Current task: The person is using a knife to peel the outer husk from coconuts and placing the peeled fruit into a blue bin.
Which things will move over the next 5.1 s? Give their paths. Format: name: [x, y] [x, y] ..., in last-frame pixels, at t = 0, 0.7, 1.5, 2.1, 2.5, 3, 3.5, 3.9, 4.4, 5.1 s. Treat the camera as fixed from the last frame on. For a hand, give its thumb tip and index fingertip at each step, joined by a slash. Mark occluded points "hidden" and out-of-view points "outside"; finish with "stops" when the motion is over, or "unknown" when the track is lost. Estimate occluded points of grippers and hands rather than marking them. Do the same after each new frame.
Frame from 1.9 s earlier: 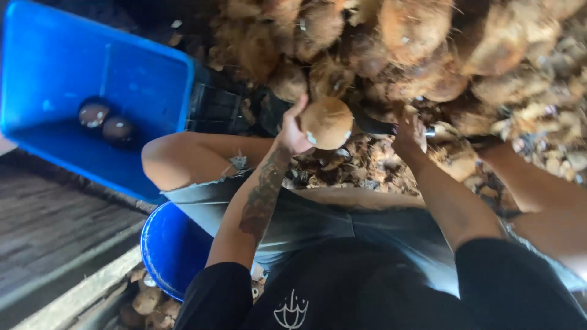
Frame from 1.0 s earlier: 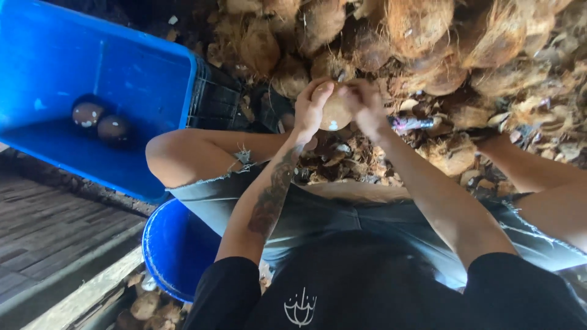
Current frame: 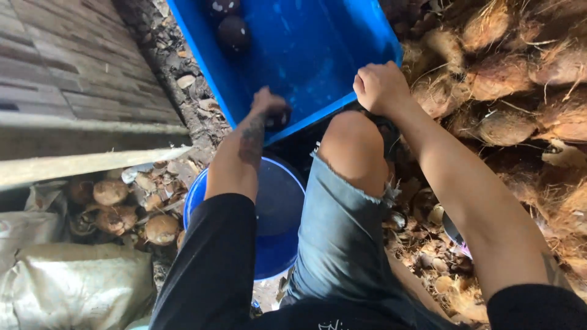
smooth peeled coconut: [276, 116] [271, 104] hidden hidden hidden hidden hidden hidden hidden hidden
curved knife: [454, 233] [450, 229] [447, 226] [443, 223] [575, 296] [483, 274] [478, 258] [493, 264] [460, 243] [520, 284]
brown coconut: [437, 95] [437, 95] [444, 96] [461, 104] [486, 188] [454, 189] [461, 187] [479, 207] [464, 214] [471, 227]
left hand: [291, 103]/[268, 87] [275, 70]/[278, 63] [454, 109]/[419, 74] [465, 104]/[445, 77] [475, 140]/[495, 150] [460, 163]/[445, 163] [454, 158]/[459, 164] [467, 176]/[472, 187] [482, 187]/[466, 192] [492, 204]/[462, 194]
right hand: [359, 74]/[370, 89] [371, 77]/[366, 72] [456, 254]/[469, 238] [438, 242]/[449, 235] [514, 298]/[516, 302] [451, 277]/[444, 282] [445, 258]/[438, 262] [462, 244]/[465, 251] [440, 238]/[443, 240] [487, 226]/[492, 219]

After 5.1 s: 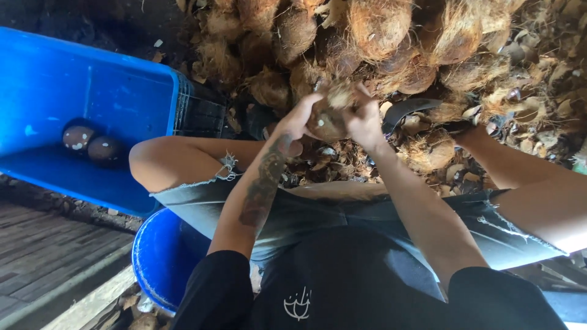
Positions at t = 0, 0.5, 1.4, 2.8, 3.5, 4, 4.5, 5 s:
curved knife: [393, 119] [393, 119] [389, 124] [341, 153] [330, 142] [343, 138] [345, 151] [422, 113]
brown coconut: [329, 117] [329, 126] [305, 99] [302, 111] [301, 97] [302, 109] [306, 112] [297, 114]
tuft of coconut husk: [342, 95] [570, 38] hidden hidden hidden hidden hidden hidden
left hand: [327, 89]/[326, 98] [285, 154]/[315, 109] [286, 80]/[308, 86] [292, 90]/[297, 96] [287, 73]/[296, 75] [291, 85]/[295, 88] [290, 89]/[296, 92] [283, 92]/[301, 92]
right hand: [339, 106]/[332, 99] [553, 29]/[553, 25] [379, 140]/[387, 143] [333, 172]/[331, 182] [322, 179]/[324, 176] [339, 165]/[339, 170] [342, 179]/[342, 181] [357, 182]/[360, 181]

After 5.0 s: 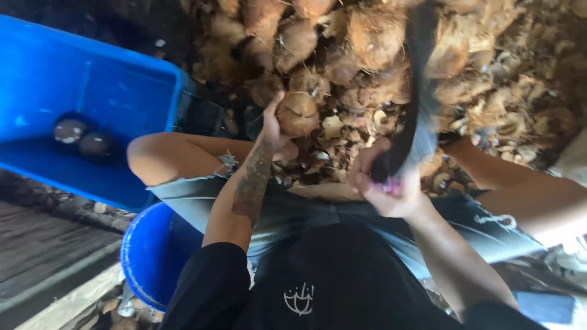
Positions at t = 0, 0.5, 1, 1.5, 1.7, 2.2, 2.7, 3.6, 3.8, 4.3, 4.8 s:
curved knife: [417, 115] [334, 141] [484, 233] [414, 117] [329, 142] [347, 160] [475, 220] [354, 151] [412, 116] [353, 132] [343, 146]
brown coconut: [297, 114] [304, 101] [298, 108] [296, 112] [298, 115] [300, 112] [298, 116] [299, 102] [300, 106] [302, 103] [300, 114]
left hand: [285, 91]/[302, 92] [286, 84]/[308, 83] [283, 84]/[295, 92] [290, 86]/[300, 94] [292, 93]/[298, 98] [290, 92]/[301, 95] [290, 92]/[297, 97] [283, 77]/[302, 82] [287, 79]/[301, 87] [288, 77]/[302, 92] [286, 84]/[305, 88]
right hand: [357, 174]/[359, 173] [335, 178]/[339, 179] [345, 187]/[350, 191] [358, 166]/[356, 172] [338, 173]/[340, 178] [340, 168]/[339, 172] [347, 166]/[346, 162] [347, 170]/[348, 179] [353, 157]/[355, 173] [346, 157]/[347, 170] [341, 171]/[342, 181]

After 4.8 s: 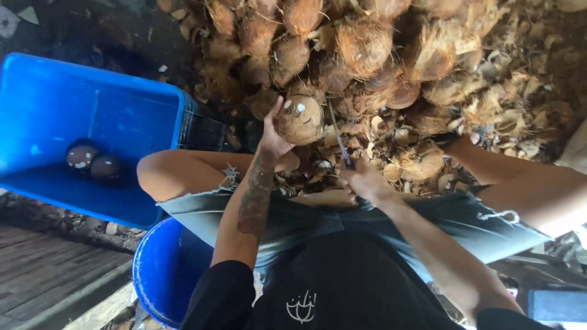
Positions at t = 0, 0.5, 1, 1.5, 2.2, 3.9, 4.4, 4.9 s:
curved knife: [342, 147] [342, 164] [336, 151] [462, 174] [350, 164] [335, 151] [371, 160] [433, 204]
left hand: [283, 91]/[302, 95] [292, 100]/[297, 98] [288, 98]/[299, 102] [291, 96]/[296, 103] [288, 90]/[279, 101] [289, 96]/[298, 101] [292, 98]/[300, 102] [299, 97]/[293, 115]
right hand: [342, 171]/[343, 181] [337, 182]/[341, 183] [348, 173]/[350, 182] [344, 174]/[350, 165] [349, 173]/[349, 165] [343, 176]/[345, 167] [343, 171]/[344, 174] [344, 175]/[349, 171]

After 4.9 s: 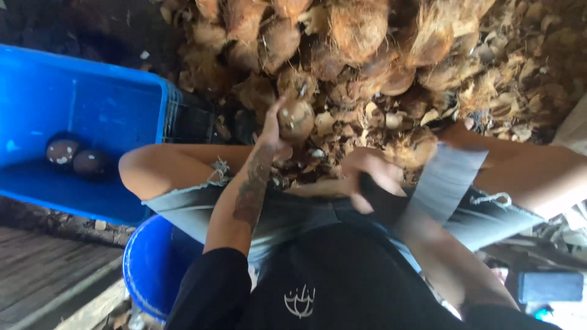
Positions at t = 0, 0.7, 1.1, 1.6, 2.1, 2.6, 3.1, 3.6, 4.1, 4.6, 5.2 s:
curved knife: [431, 197] [319, 139] [396, 135] [388, 133] [367, 137] [351, 127] [339, 135] [334, 147] [326, 141] [320, 139] [321, 136]
brown coconut: [295, 119] [288, 108] [297, 116] [293, 107] [297, 109] [292, 97] [284, 103] [292, 109] [291, 111] [291, 112] [290, 107]
left hand: [290, 88]/[285, 106] [276, 90]/[287, 91] [288, 92]/[293, 100] [279, 84]/[285, 90] [281, 91]/[290, 91] [271, 83]/[286, 82] [257, 80]/[280, 74] [278, 92]/[286, 86] [277, 89]/[289, 88] [283, 92]/[293, 96] [280, 87]/[288, 89]
right hand: [340, 170]/[344, 165] [329, 174]/[330, 166] [338, 179]/[340, 173] [341, 172]/[343, 173] [346, 162]/[347, 165] [346, 156]/[341, 157] [337, 161]/[338, 168] [331, 174]/[335, 178] [330, 169]/[336, 171] [336, 175]/[341, 159] [328, 169]/[334, 161]

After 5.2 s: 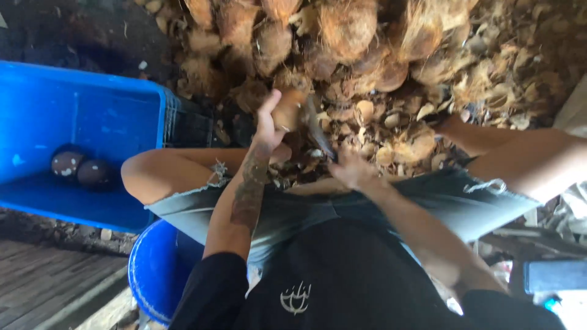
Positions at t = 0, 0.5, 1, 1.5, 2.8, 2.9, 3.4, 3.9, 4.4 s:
curved knife: [320, 136] [396, 185] [321, 142] [333, 149] [331, 143] [329, 133] [324, 135] [359, 114] [379, 117]
brown coconut: [289, 109] [287, 110] [269, 95] [281, 109] [285, 107] [286, 107] [288, 113] [292, 102] [291, 124]
left hand: [277, 91]/[286, 92] [272, 92]/[291, 100] [242, 81]/[264, 60] [264, 91]/[279, 89] [262, 88]/[285, 90] [260, 85]/[293, 88] [273, 87]/[286, 97] [266, 82]/[303, 78] [281, 100]/[286, 109]
right hand: [329, 168]/[334, 160] [345, 170]/[343, 167] [326, 180]/[326, 178] [337, 174]/[341, 180] [323, 162]/[324, 145] [328, 156]/[329, 148] [328, 156]/[334, 149] [349, 134]/[355, 130] [359, 130]/[378, 127]

